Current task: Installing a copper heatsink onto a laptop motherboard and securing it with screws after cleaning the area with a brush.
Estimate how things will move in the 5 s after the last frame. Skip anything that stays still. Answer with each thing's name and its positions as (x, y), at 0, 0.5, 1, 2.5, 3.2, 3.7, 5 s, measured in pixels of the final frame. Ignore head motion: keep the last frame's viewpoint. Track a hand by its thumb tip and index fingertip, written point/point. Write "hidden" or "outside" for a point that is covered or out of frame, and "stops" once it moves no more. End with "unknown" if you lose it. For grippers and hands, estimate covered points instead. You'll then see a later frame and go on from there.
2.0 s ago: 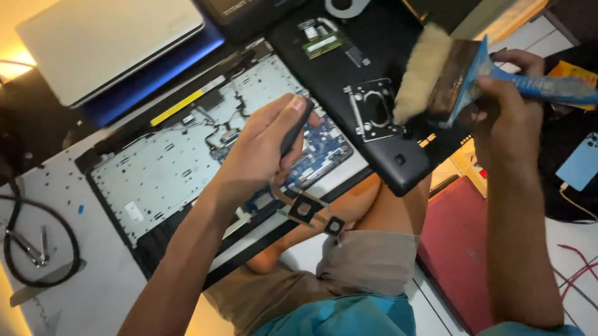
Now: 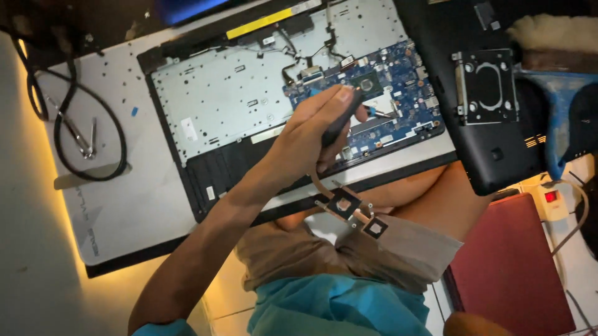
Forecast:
copper heatsink with heat pipe: (325, 191) (338, 193) (333, 187) (320, 10) outside outside outside
blue and black screwdriver: (338, 101) (338, 101) (338, 101) (338, 101) (338, 101) (338, 101) (323, 93)
left hand: (342, 91)/(365, 119) (362, 94)/(381, 125) (354, 83)/(375, 116) (258, 43)/(251, 27) (325, 89)/(321, 85) (285, 58)/(278, 19) (324, 109)/(328, 87)

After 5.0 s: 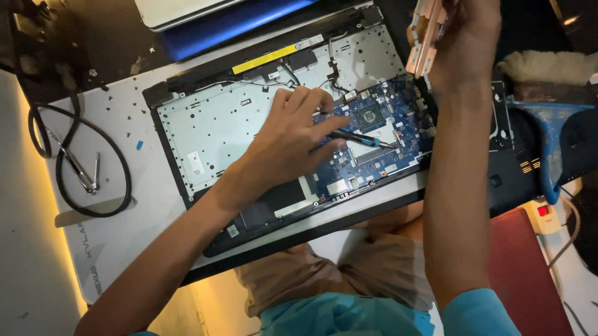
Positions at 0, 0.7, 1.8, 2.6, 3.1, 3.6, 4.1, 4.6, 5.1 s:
copper heatsink with heat pipe: (433, 21) (416, 22) (399, 36) (382, 78) (395, 103) (395, 109) (393, 110) stops
blue and black screwdriver: (350, 136) (247, 128) (253, 137) (246, 131) stops
left hand: (342, 144)/(346, 122) (237, 138)/(245, 123) (287, 115)/(287, 113) (336, 125)/(325, 96) (360, 130)/(349, 111) (357, 137)/(348, 114) (356, 137)/(348, 116) stops
right hand: outside/(443, 5) outside (401, 21)/(391, 19) (388, 29)/(379, 57) (400, 36)/(408, 23) (402, 51)/(422, 27) (397, 55)/(411, 27) (392, 56)/(405, 32) (391, 59)/(405, 31)

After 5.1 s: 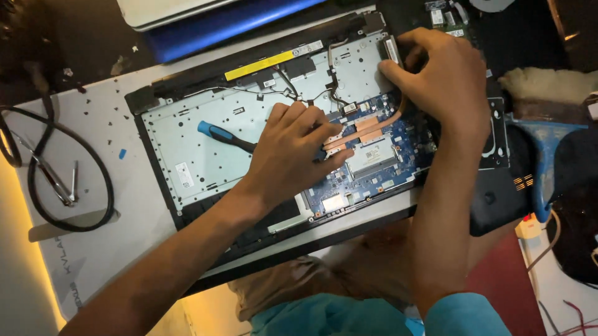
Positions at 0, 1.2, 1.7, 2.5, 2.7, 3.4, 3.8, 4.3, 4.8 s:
copper heatsink with heat pipe: (386, 122) (388, 128) (390, 127) (391, 127) (390, 127) (387, 126) (389, 128) (398, 132) (398, 132)
blue and black screwdriver: (236, 141) (236, 141) (236, 141) (236, 141) (236, 141) (236, 141) (236, 141) (236, 141) (255, 130)
left hand: (352, 152)/(339, 131) (353, 155)/(345, 126) (353, 155)/(348, 127) (352, 153)/(346, 126) (352, 154)/(346, 127) (325, 139)/(337, 132) (326, 138)/(339, 134) (241, 161)/(269, 140) (265, 148)/(275, 117)
right hand: (388, 68)/(403, 39) (390, 71)/(404, 42) (392, 72)/(408, 45) (391, 71)/(407, 43) (390, 72)/(408, 44) (387, 69)/(405, 41) (392, 68)/(408, 37) (385, 42)/(411, 45) (386, 45)/(388, 34)

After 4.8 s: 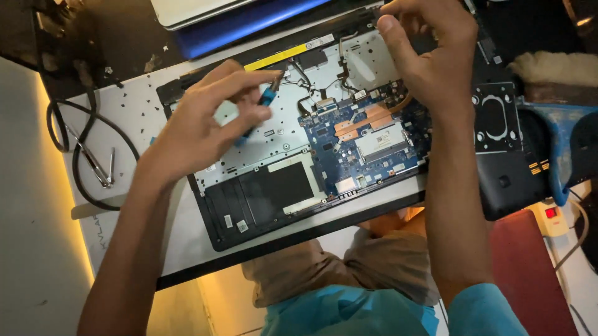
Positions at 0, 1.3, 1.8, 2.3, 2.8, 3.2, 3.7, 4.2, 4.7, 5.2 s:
blue and black screwdriver: (263, 101) (445, 75) (439, 55) (427, 66) (430, 67) (440, 61) (443, 61) (443, 67) (432, 66) (435, 61)
left hand: (272, 117)/(282, 89) (383, 99)/(388, 97) (383, 99)/(389, 97) (387, 101)/(394, 93) (381, 97)/(394, 95) (383, 99)/(392, 97) (385, 101)/(392, 95) (385, 99)/(393, 96) (387, 100)/(400, 93) (383, 97)/(396, 95)
right hand: (384, 24)/(386, 13) (436, 79)/(442, 72) (427, 69)/(437, 51) (424, 72)/(443, 54) (431, 77)/(439, 56) (425, 68)/(462, 45) (439, 74)/(459, 37) (442, 73)/(461, 50) (431, 75)/(447, 51) (426, 68)/(456, 53)

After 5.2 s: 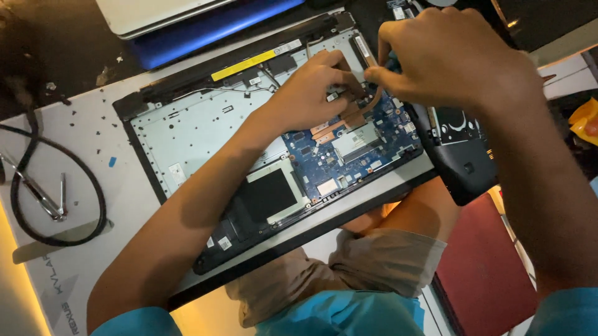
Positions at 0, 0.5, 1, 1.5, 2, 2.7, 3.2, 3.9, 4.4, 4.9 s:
right hand: (381, 71)/(406, 54) (380, 70)/(402, 52) (382, 62)/(416, 53) (374, 63)/(410, 56) (387, 77)/(400, 52) (377, 75)/(406, 50) (389, 76)/(405, 52) (377, 77)/(406, 60) (391, 81)/(406, 55) (394, 85)/(392, 62)

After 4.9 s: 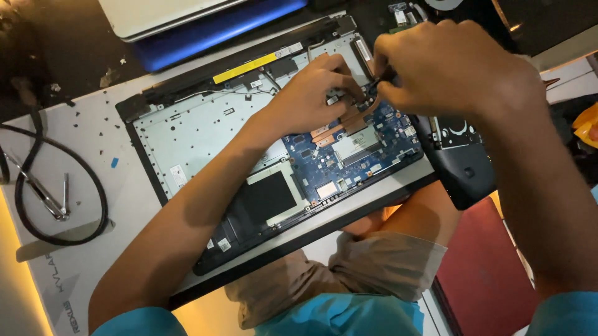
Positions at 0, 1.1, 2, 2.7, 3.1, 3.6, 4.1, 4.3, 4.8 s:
blue and black screwdriver: (386, 76) (380, 79) (387, 78) (382, 81) (384, 72) (384, 73) (382, 74) (386, 85) (358, 122)
left hand: (344, 104)/(357, 103) (344, 104)/(358, 104) (345, 107)/(358, 105) (344, 105)/(358, 104) (346, 106)/(356, 104) (344, 106)/(354, 103) (336, 103)/(348, 94) (308, 122)/(319, 113) (302, 160)/(306, 155)
right hand: (397, 88)/(395, 65) (396, 88)/(391, 81) (393, 90)/(393, 79) (401, 89)/(380, 84) (398, 89)/(378, 80) (399, 87)/(378, 73) (397, 87)/(378, 76) (388, 103)/(373, 85) (361, 140)/(349, 127)

